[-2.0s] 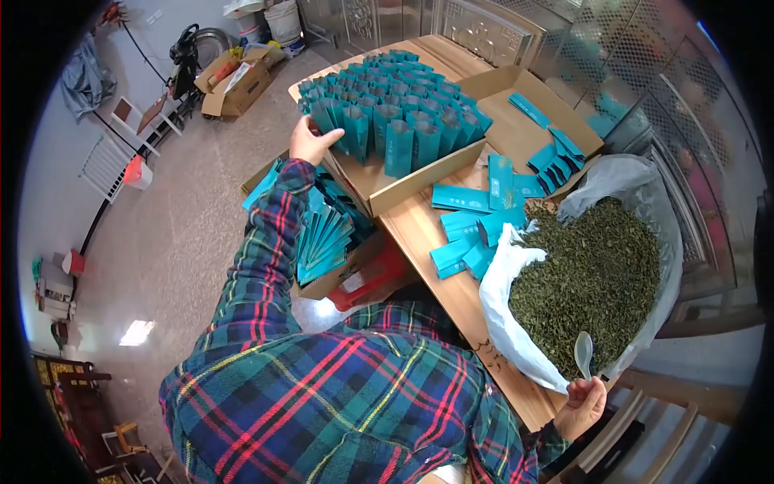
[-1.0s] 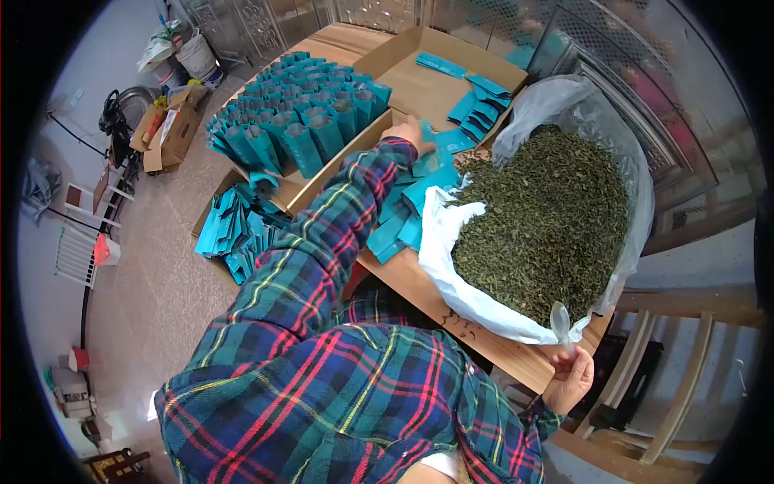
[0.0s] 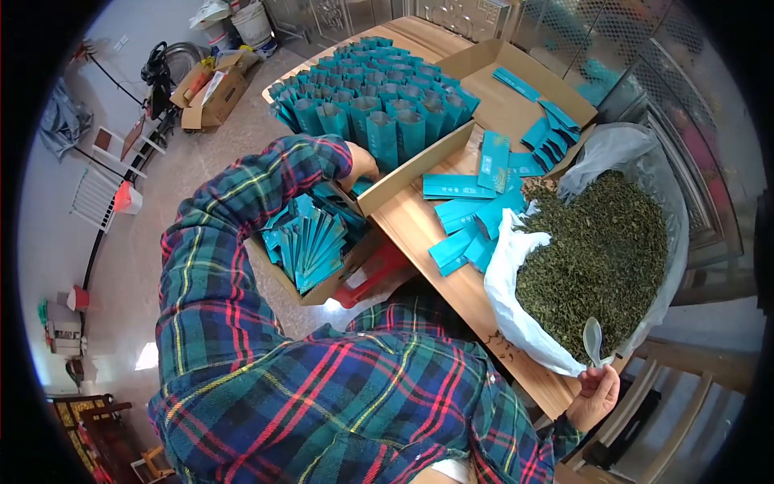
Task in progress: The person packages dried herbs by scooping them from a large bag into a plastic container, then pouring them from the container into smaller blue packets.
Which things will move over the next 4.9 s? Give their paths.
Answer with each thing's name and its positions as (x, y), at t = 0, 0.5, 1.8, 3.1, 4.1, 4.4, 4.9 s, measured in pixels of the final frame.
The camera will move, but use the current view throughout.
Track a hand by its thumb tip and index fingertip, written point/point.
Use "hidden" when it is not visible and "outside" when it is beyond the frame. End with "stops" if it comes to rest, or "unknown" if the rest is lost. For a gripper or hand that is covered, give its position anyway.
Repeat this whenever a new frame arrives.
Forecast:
clear plastic spoon: (593, 342) (587, 337) (584, 335) (590, 340) (590, 353) (594, 358) (596, 361)
teal foil packet: (362, 185) (368, 185) (362, 162) (324, 135) hidden hidden hidden
teal foil packet: (493, 161) (493, 161) (493, 161) (493, 161) (588, 210) (584, 292) (592, 298)
left hand: (345, 191)/(371, 180) (354, 199)/(383, 181) (352, 162)/(356, 147) (310, 137)/(310, 102) (562, 209)/(586, 193) (563, 286)/(596, 267) (572, 304)/(603, 284)
right hand: (613, 376)/(606, 366) (609, 370)/(601, 360) (607, 366)/(598, 357) (609, 372)/(602, 363) (607, 386)/(601, 377) (606, 389)/(600, 380) (603, 392)/(600, 382)

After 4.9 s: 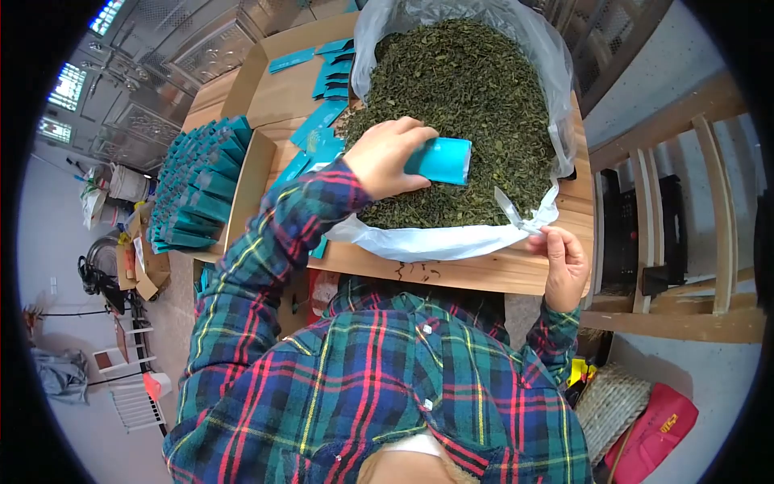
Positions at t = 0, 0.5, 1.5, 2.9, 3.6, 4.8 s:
clear plastic spoon: (510, 211) (493, 197) (450, 111) (451, 166) (458, 127) (481, 88)
teal foil packet: (438, 160) (392, 188) (385, 162) (368, 140) (376, 140) (401, 115)
left hand: (420, 184)/(433, 138) (400, 219)/(381, 172) (391, 192)/(372, 151) (379, 168)/(351, 132) (383, 168)/(358, 130) (408, 148)/(385, 98)
right hand: (552, 235)/(541, 227) (518, 192)/(515, 197) (475, 118)/(475, 113) (480, 153)/(475, 158) (482, 136)/(483, 128) (526, 61)/(517, 72)

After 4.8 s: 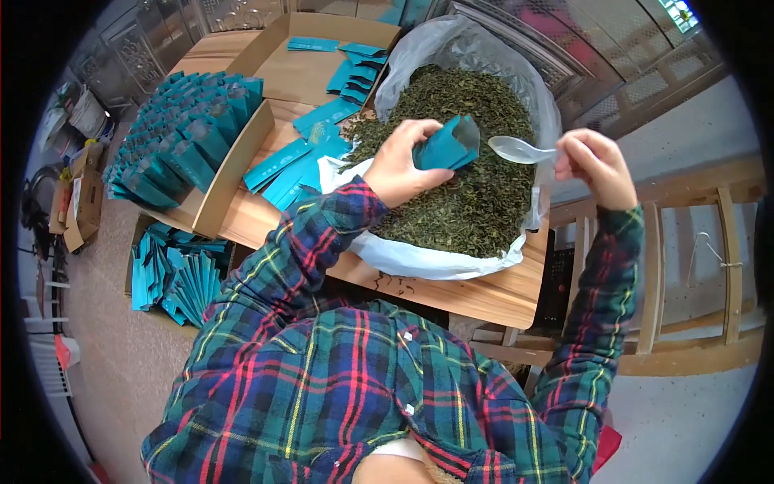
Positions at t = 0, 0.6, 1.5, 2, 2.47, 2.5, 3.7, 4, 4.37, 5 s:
clear plastic spoon: (520, 151) (515, 229) (519, 246) (512, 243) (511, 246) (511, 247) (501, 224) (488, 216) (471, 217) (478, 226)
teal foil packet: (446, 145) (315, 226) (176, 172) (170, 169) hidden hidden hidden hidden hidden hidden
teal foil packet: (277, 163) (277, 163) (277, 163) (277, 163) (300, 148) (299, 148) (447, 183) (433, 204) (443, 210) (434, 191)
left hand: (442, 175)/(442, 126) (332, 254)/(308, 219) (188, 170)/(163, 162) (180, 167)/(156, 148) (288, 168)/(280, 144) (289, 166)/(280, 142) (429, 206)/(432, 164) (415, 223)/(428, 181) (427, 227)/(436, 190) (427, 213)/(429, 175)
right hand: (563, 147)/(551, 150) (539, 260)/(530, 250) (543, 279)/(536, 268) (538, 272)/(528, 263) (537, 274)/(528, 265) (537, 274)/(528, 265) (522, 257)/(520, 246) (517, 245)/(515, 235) (475, 247)/(469, 231) (507, 224)/(498, 228)

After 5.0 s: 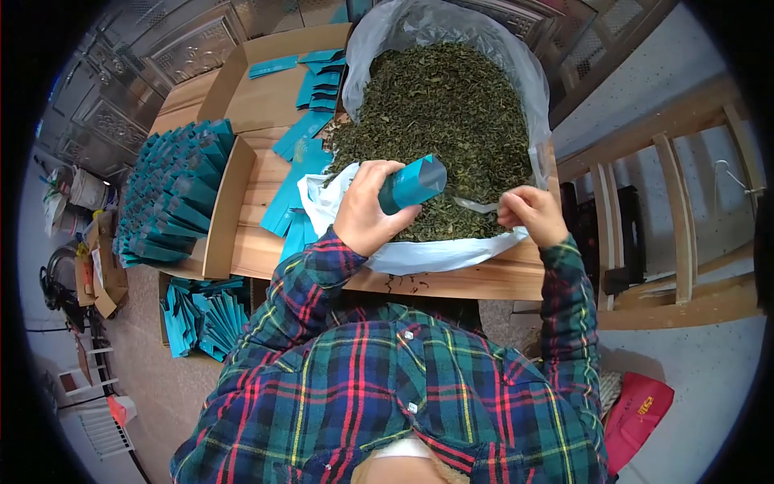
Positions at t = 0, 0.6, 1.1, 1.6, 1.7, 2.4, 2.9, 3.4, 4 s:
clear plastic spoon: (476, 206) (469, 136) (466, 133) (453, 145) (459, 142) (452, 129) (473, 117) (454, 134) (468, 127)
teal foil packet: (412, 184) (400, 149) (421, 143) (428, 160) (426, 159) (367, 138) (396, 133) (421, 137) (427, 146)
left hand: (412, 209)/(402, 170) (403, 178)/(390, 138) (419, 167)/(407, 128) (431, 182)/(421, 138) (429, 181)/(418, 136) (383, 167)/(354, 128) (403, 161)/(383, 117) (420, 159)/(410, 116) (433, 171)/(423, 126)
right hand: (506, 197)/(498, 203) (491, 141)/(492, 140) (498, 131)/(496, 125) (472, 101)/(474, 120) (489, 100)/(486, 120) (473, 125)/(468, 129) (499, 127)/(498, 122) (488, 111)/(488, 112) (519, 99)/(503, 111)

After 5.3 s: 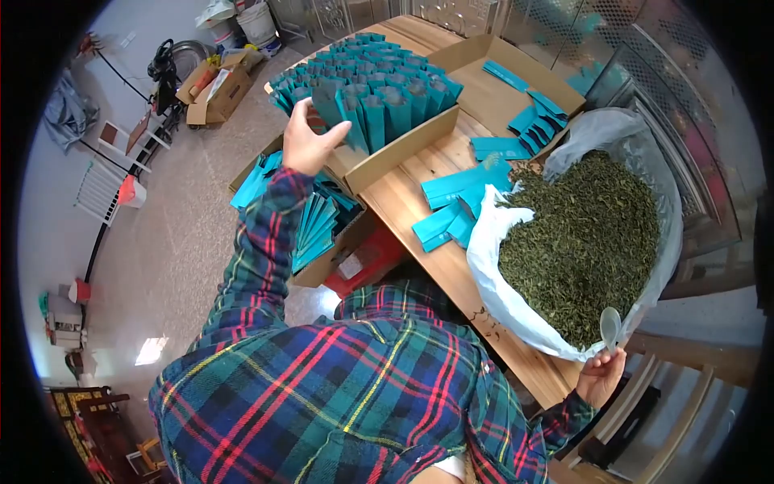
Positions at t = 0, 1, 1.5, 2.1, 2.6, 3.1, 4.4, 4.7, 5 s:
clear plastic spoon: (611, 330) (594, 329) (589, 331) (586, 337) (587, 338) (595, 322) (597, 309) (597, 300) (617, 270)
teal foil packet: (330, 109) (327, 145) stops
teal foil packet: (456, 185) (456, 185) (454, 180) (456, 183) (461, 182) (557, 230) (570, 282) (571, 263) (570, 252)
left hand: (351, 126)/(324, 102) (440, 184)/(450, 173) (431, 187)/(436, 159) (435, 189)/(450, 175) (456, 166)/(476, 167) (530, 254)/(556, 211) (555, 292)/(575, 264) (555, 277)/(574, 246) (556, 273)/(570, 238)
right hand: (622, 359)/(617, 349) (613, 356)/(606, 349) (607, 358)/(600, 352) (604, 363)/(598, 356) (605, 366)/(600, 359) (616, 355)/(610, 347) (606, 331)/(607, 325) (622, 312)/(614, 311) (628, 279)/(625, 279)

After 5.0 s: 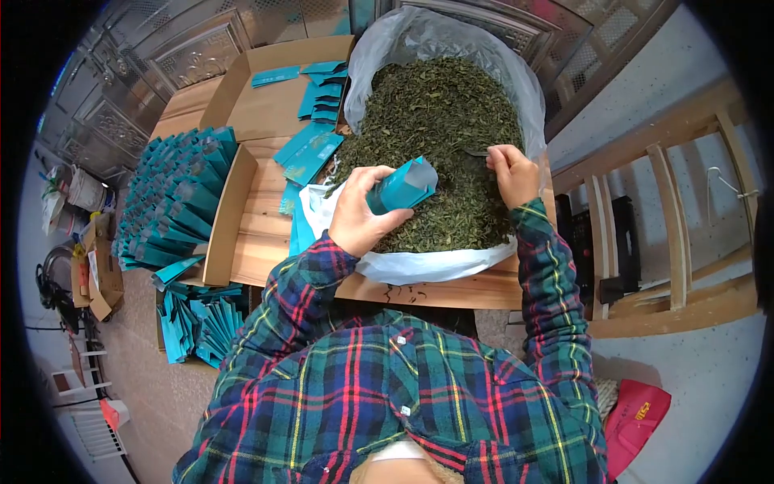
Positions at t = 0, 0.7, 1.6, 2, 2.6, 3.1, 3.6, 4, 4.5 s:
clear plastic spoon: (476, 152) (466, 155) (467, 178) (461, 151) (463, 152) (460, 147) (481, 167) (482, 124) (461, 187)
teal foil packet: (402, 186) (421, 161) (396, 158) (400, 174) (421, 155) (422, 160) (419, 154) (351, 128) (240, 222)
left hand: (406, 214)/(393, 174) (416, 185)/(408, 144) (408, 184)/(391, 147) (410, 204)/(391, 164) (418, 178)/(409, 136) (427, 183)/(418, 137) (425, 181)/(409, 138) (366, 162)/(341, 113) (258, 232)/(232, 215)
right hand: (493, 151)/(492, 152) (497, 147)/(496, 144) (505, 157)/(496, 167) (484, 150)/(481, 151) (496, 127)/(491, 133) (500, 113)/(493, 128) (525, 142)/(516, 143) (537, 147)/(532, 137) (503, 209)/(498, 200)

